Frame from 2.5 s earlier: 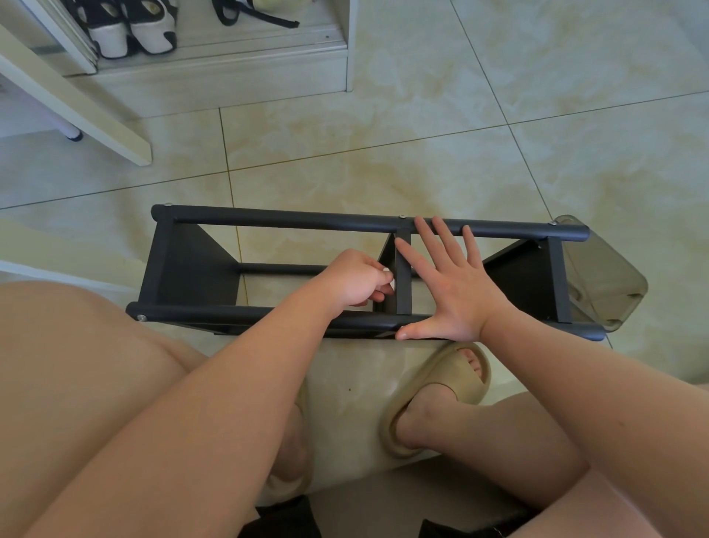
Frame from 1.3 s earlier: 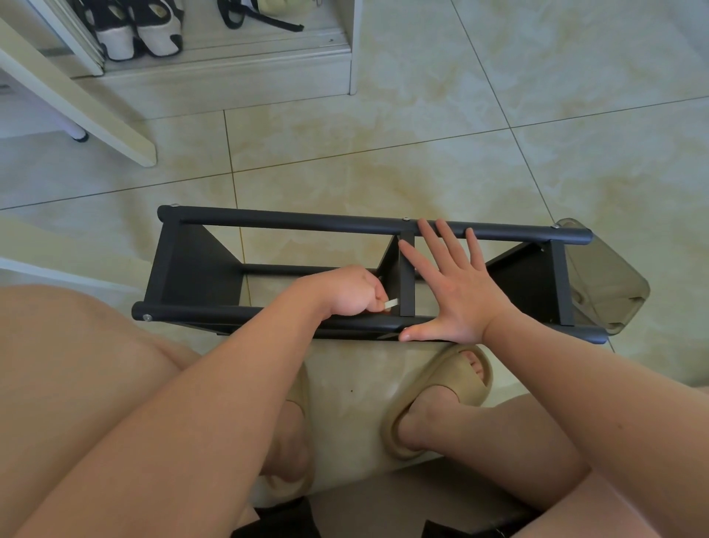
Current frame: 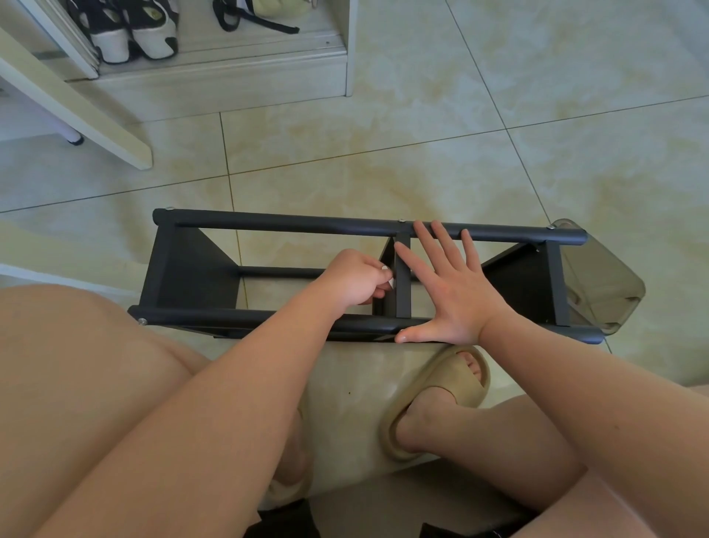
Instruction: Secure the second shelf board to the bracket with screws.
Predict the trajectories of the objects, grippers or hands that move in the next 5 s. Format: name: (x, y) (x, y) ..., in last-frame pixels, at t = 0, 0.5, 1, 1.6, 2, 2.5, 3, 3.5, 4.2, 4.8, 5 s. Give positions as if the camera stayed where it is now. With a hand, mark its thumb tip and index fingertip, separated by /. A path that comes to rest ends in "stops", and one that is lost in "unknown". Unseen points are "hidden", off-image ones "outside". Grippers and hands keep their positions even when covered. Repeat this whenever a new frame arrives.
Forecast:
small silver wrench: (389, 278) (389, 284) (387, 288) (385, 297) (384, 304) (379, 299) (388, 287) (388, 276) (389, 285) (386, 296) (385, 299)
left hand: (390, 269)/(388, 272) (388, 275)/(388, 278) (382, 277)/(386, 286) (375, 292)/(382, 299) (374, 305)/(383, 309) (369, 298)/(379, 300) (388, 274)/(385, 276) (389, 269)/(387, 268) (387, 276)/(386, 283) (378, 292)/(385, 300) (377, 298)/(383, 306)

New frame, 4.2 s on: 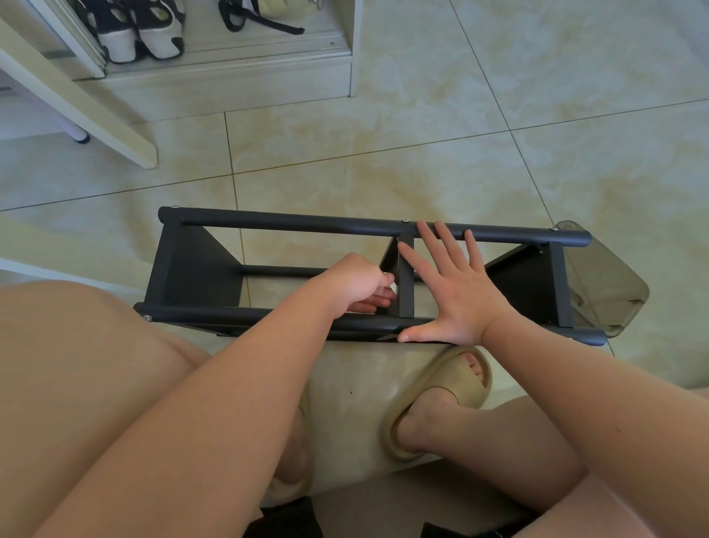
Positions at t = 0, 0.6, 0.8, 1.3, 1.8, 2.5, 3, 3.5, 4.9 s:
small silver wrench: (392, 285) (389, 296) (388, 299) (388, 305) (390, 293) (392, 284) (391, 286) (389, 292) (382, 297)
left hand: (390, 276)/(389, 283) (381, 292)/(388, 300) (380, 298)/(386, 306) (379, 305)/(385, 307) (389, 282)/(394, 284) (390, 272)/(389, 274) (388, 275)/(388, 284) (381, 283)/(388, 290) (376, 290)/(385, 291)

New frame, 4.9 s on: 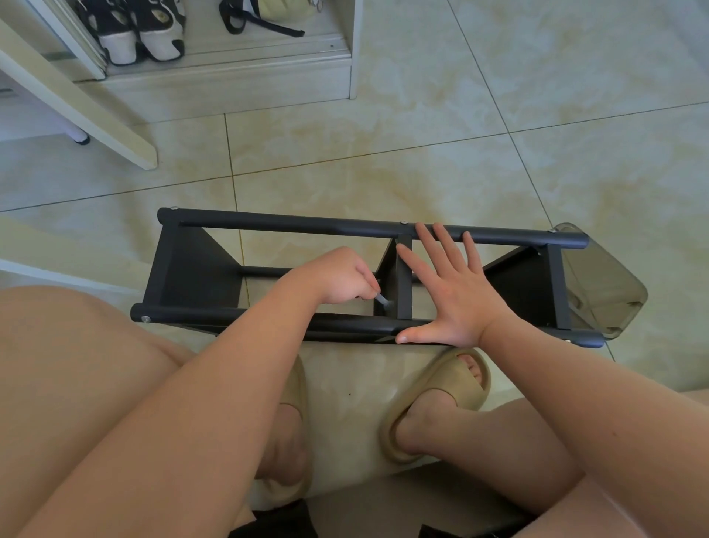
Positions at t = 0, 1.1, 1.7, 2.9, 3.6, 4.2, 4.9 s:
black three-tier shelf rack: (402, 280) (403, 279) (402, 280) (401, 280) (400, 275) (390, 261) (350, 181)
small silver wrench: (380, 298) (389, 283) (390, 287) (387, 302) (381, 232) (353, 195) (317, 204)
left hand: (374, 291)/(383, 293) (387, 268)/(386, 270) (386, 276)/(387, 286) (375, 301)/(384, 310) (359, 236)/(364, 244) (333, 199)/(336, 215) (304, 200)/(306, 206)
right hand: (390, 334)/(399, 243) (391, 333)/(400, 241) (390, 334)/(399, 244) (390, 333)/(400, 243) (406, 305)/(405, 228) (421, 213)/(430, 216) (377, 228)/(377, 226)

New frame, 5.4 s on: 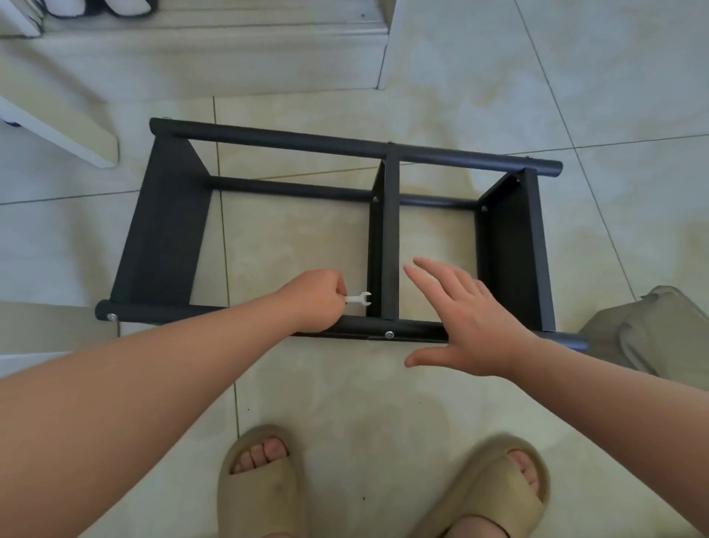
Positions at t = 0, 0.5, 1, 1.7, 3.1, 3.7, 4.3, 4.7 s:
small silver wrench: (354, 298) (367, 298) (375, 285) (376, 278) (369, 299) (371, 300) (375, 282) (373, 281)
left hand: (339, 292)/(343, 299) (360, 296)/(364, 296) (378, 278)/(377, 283) (381, 272)/(378, 274) (360, 299)/(366, 305) (362, 305)/(369, 303) (380, 278)/(378, 282) (377, 272)/(377, 280)
right hand: (404, 359)/(406, 265) (370, 338)/(382, 253) stops

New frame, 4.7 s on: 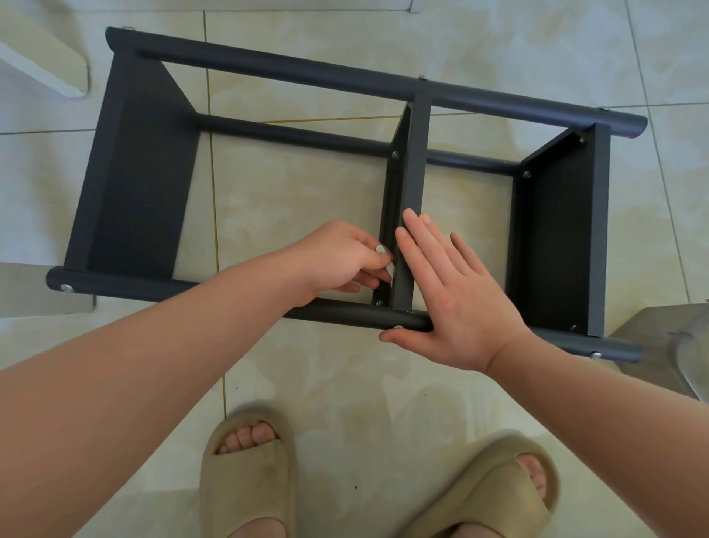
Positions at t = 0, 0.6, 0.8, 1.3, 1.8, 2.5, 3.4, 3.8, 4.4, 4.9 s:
small silver wrench: (387, 262) (388, 263) (387, 264) (386, 275) (380, 290) (385, 280) (387, 265) (389, 262) (384, 272) (380, 283)
left hand: (392, 251)/(391, 261) (394, 256)/(390, 263) (393, 259)/(390, 265) (382, 268)/(389, 276) (370, 294)/(375, 301) (382, 272)/(389, 275) (390, 257)/(388, 257) (395, 254)/(395, 267) (381, 263)/(388, 272) (368, 280)/(376, 289)

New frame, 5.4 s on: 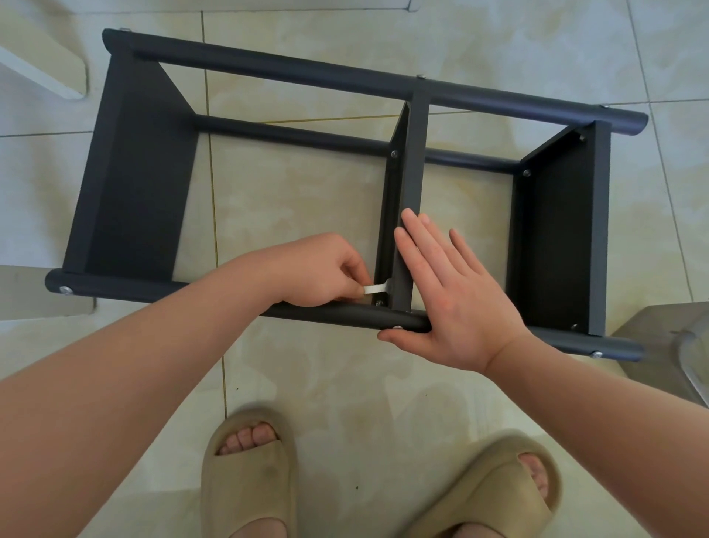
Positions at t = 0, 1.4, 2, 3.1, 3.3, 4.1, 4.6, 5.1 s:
small silver wrench: (374, 288) (387, 262) (384, 272) (377, 289) (382, 273) (389, 257) (387, 263) (388, 257)
left hand: (367, 291)/(375, 293) (394, 255)/(390, 260) (381, 263)/(386, 275) (370, 290)/(376, 292) (376, 267)/(384, 268) (396, 248)/(394, 252) (394, 256)/(392, 267) (394, 245)/(393, 255)

